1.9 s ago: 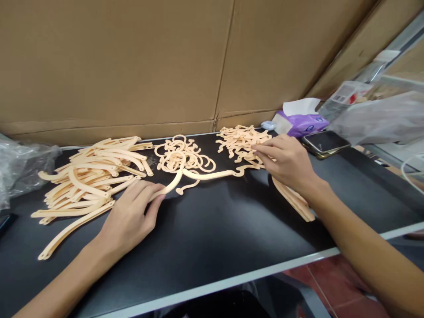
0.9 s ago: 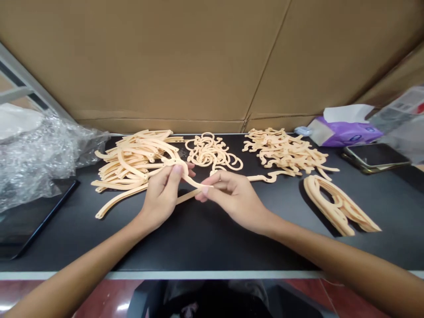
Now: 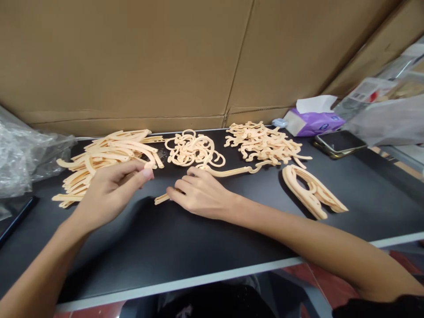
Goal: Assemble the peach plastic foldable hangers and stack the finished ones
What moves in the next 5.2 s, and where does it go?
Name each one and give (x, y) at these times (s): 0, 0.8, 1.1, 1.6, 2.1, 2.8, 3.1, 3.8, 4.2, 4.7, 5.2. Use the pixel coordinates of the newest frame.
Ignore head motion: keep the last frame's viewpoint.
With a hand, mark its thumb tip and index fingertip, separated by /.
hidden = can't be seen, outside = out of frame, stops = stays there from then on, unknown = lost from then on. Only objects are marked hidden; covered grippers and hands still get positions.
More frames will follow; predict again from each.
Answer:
peach foldable hanger: (202, 173) (210, 175) (209, 175) (210, 176) (208, 177) (208, 176) (208, 176) (209, 176) (209, 176) (211, 175) (195, 156)
small peach hanger end piece: (148, 166) (156, 201) (156, 203) (157, 202) (159, 205) (158, 205) (158, 204) (160, 204) (161, 203) (161, 196) hidden
left hand: (152, 173)/(146, 184) (151, 202)/(157, 205) (151, 204)/(158, 208) (153, 204)/(160, 206) (156, 205)/(159, 212) (156, 205)/(156, 214) (156, 205)/(158, 212) (156, 204)/(160, 211) (155, 204)/(161, 208) (156, 199)/(160, 200) (141, 187)/(144, 188)
right hand: (175, 189)/(176, 193) (178, 194)/(178, 201) (176, 195)/(176, 200) (177, 195)/(178, 200) (177, 196)/(178, 202) (175, 196)/(176, 201) (175, 196)/(176, 201) (177, 199)/(177, 204) (178, 198)/(177, 204) (180, 193)/(173, 197) (201, 187)/(193, 190)

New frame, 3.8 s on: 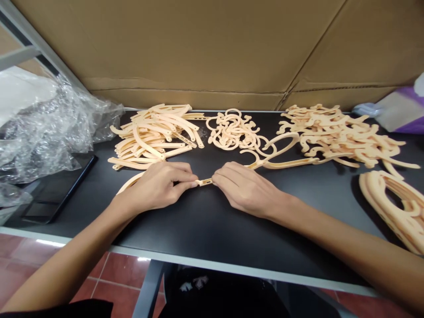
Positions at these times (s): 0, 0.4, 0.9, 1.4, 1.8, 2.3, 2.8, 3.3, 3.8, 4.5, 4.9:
peach foldable hanger: (261, 163) (262, 164) (263, 163) (254, 137) (245, 123) (262, 116) (231, 137) (211, 131) (240, 139) (275, 119) (268, 125)
left hand: (195, 182)/(197, 190) (193, 181)/(198, 186) (196, 177)/(197, 179) (185, 161)/(186, 163) (179, 159)/(180, 160) (211, 187)/(225, 176) (270, 153)/(266, 150) (249, 142)/(248, 142) (264, 160)/(259, 157) (213, 107)/(204, 97) (235, 131)/(232, 141)
right hand: (219, 181)/(215, 186) (220, 180)/(215, 186) (224, 176)/(213, 178) (258, 174)/(248, 176) (288, 150)/(294, 128) (304, 146)/(295, 136) (279, 163)/(271, 156) (305, 137)/(284, 151) (268, 169)/(258, 169) (304, 153)/(299, 159) (302, 155)/(297, 159)

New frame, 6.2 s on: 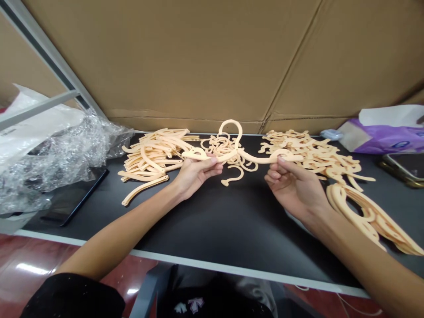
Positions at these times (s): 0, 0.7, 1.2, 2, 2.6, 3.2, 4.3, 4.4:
peach foldable hanger: (237, 152) (237, 162) (242, 175) (243, 179) (238, 182) (237, 178) (238, 199) (239, 199)
left hand: (219, 160)/(216, 158) (223, 166)/(218, 163) (227, 168)/(224, 166) (234, 177)/(229, 183) (236, 176)/(230, 179) (234, 175)/(230, 163) (219, 211)/(240, 188) (219, 212)/(241, 190)
right hand: (275, 159)/(280, 162) (273, 158)/(271, 162) (260, 164)/(256, 172) (250, 170)/(248, 181) (245, 176)/(243, 188) (240, 186)/(242, 194) (239, 219)/(234, 184) (240, 220)/(235, 186)

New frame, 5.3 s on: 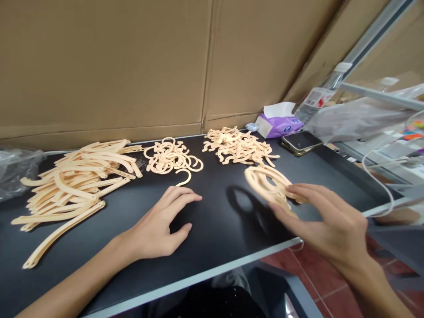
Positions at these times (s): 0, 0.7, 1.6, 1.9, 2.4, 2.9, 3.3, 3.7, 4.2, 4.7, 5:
peach foldable hanger: (272, 185) (278, 182) (283, 183) stops
peach hanger hook: (185, 178) (185, 178) (185, 178) (185, 178) (183, 181) (182, 184) (182, 185) (179, 190) stops
curved peach hanger arm: (62, 230) (62, 230) (62, 230) (62, 230) (62, 230) (78, 222) (76, 220) (103, 242) (140, 210) (127, 211) (140, 226)
left hand: (186, 223)/(201, 202) (188, 224)/(203, 204) (187, 226)/(203, 206) (184, 219)/(198, 214) (171, 193)/(170, 195) (92, 220)/(96, 209) (91, 230)/(95, 211) (125, 242)/(133, 231) (151, 212)/(155, 208) (118, 209)/(96, 210) (129, 232)/(123, 226)
right hand: (275, 203)/(286, 194) (280, 191)/(288, 185) (269, 194)/(282, 167) (242, 176)/(243, 154) (180, 193)/(175, 192) (185, 190)/(178, 193) (185, 190)/(179, 195) (175, 198)/(177, 196) (174, 200)/(177, 198) (178, 198)/(178, 198) (181, 192)/(180, 195)

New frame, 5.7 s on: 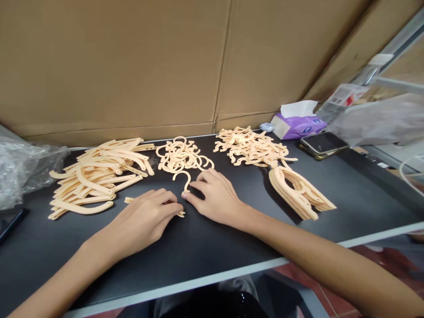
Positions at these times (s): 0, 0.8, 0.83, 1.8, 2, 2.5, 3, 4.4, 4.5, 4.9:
peach hanger hook: (185, 182) (195, 169) (194, 169) (197, 177) (193, 185) (189, 191) (188, 192) (194, 189) (193, 187) (179, 188)
left hand: (174, 210)/(182, 213) (175, 205)/(179, 205) (174, 205)/(179, 205) (175, 209)/(175, 211) (177, 210)/(178, 211) (177, 211)/(180, 214) (177, 211)/(180, 214) (176, 208)/(182, 204) stops
right hand: (185, 193)/(190, 191) (188, 190)/(192, 186) (188, 190)/(191, 185) (189, 194)/(195, 188) (188, 201)/(192, 196) (187, 205)/(191, 203) (187, 206)/(191, 206) (191, 185)/(202, 192) (193, 181)/(201, 188) (196, 183)/(195, 185)

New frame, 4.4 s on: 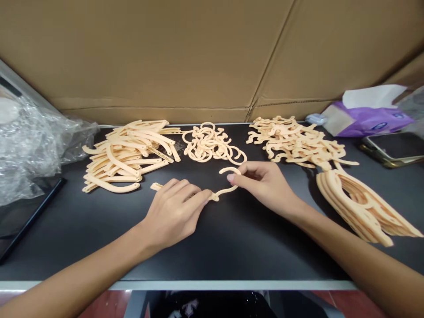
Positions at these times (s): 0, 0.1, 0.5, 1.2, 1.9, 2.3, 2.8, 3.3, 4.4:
peach hanger hook: (229, 183) (227, 180) (209, 179) (216, 183) (217, 185) (219, 187) (225, 186) hidden (212, 153)
curved peach hanger arm: (184, 192) (182, 194) (181, 200) (190, 208) (186, 210) (192, 213) (199, 209) (199, 209) (196, 184)
curved peach hanger arm: (112, 187) (112, 187) (112, 187) (112, 187) (111, 205) (153, 193) (221, 188) (238, 185) (274, 158)
left hand: (205, 199)/(211, 196) (204, 199)/(210, 195) (202, 198)/(208, 195) (185, 187)/(190, 182) (136, 214)/(135, 213) (160, 208)/(157, 175) (224, 169)/(209, 159) (219, 176)/(196, 180) (211, 183)/(199, 177)
right hand: (225, 178)/(236, 187) (228, 174)/(236, 182) (230, 175)/(228, 177) (219, 194)/(212, 194) (221, 192)/(213, 194) (226, 186)/(215, 185) (232, 179)/(221, 165) (219, 199)/(216, 180) (248, 164)/(245, 158)

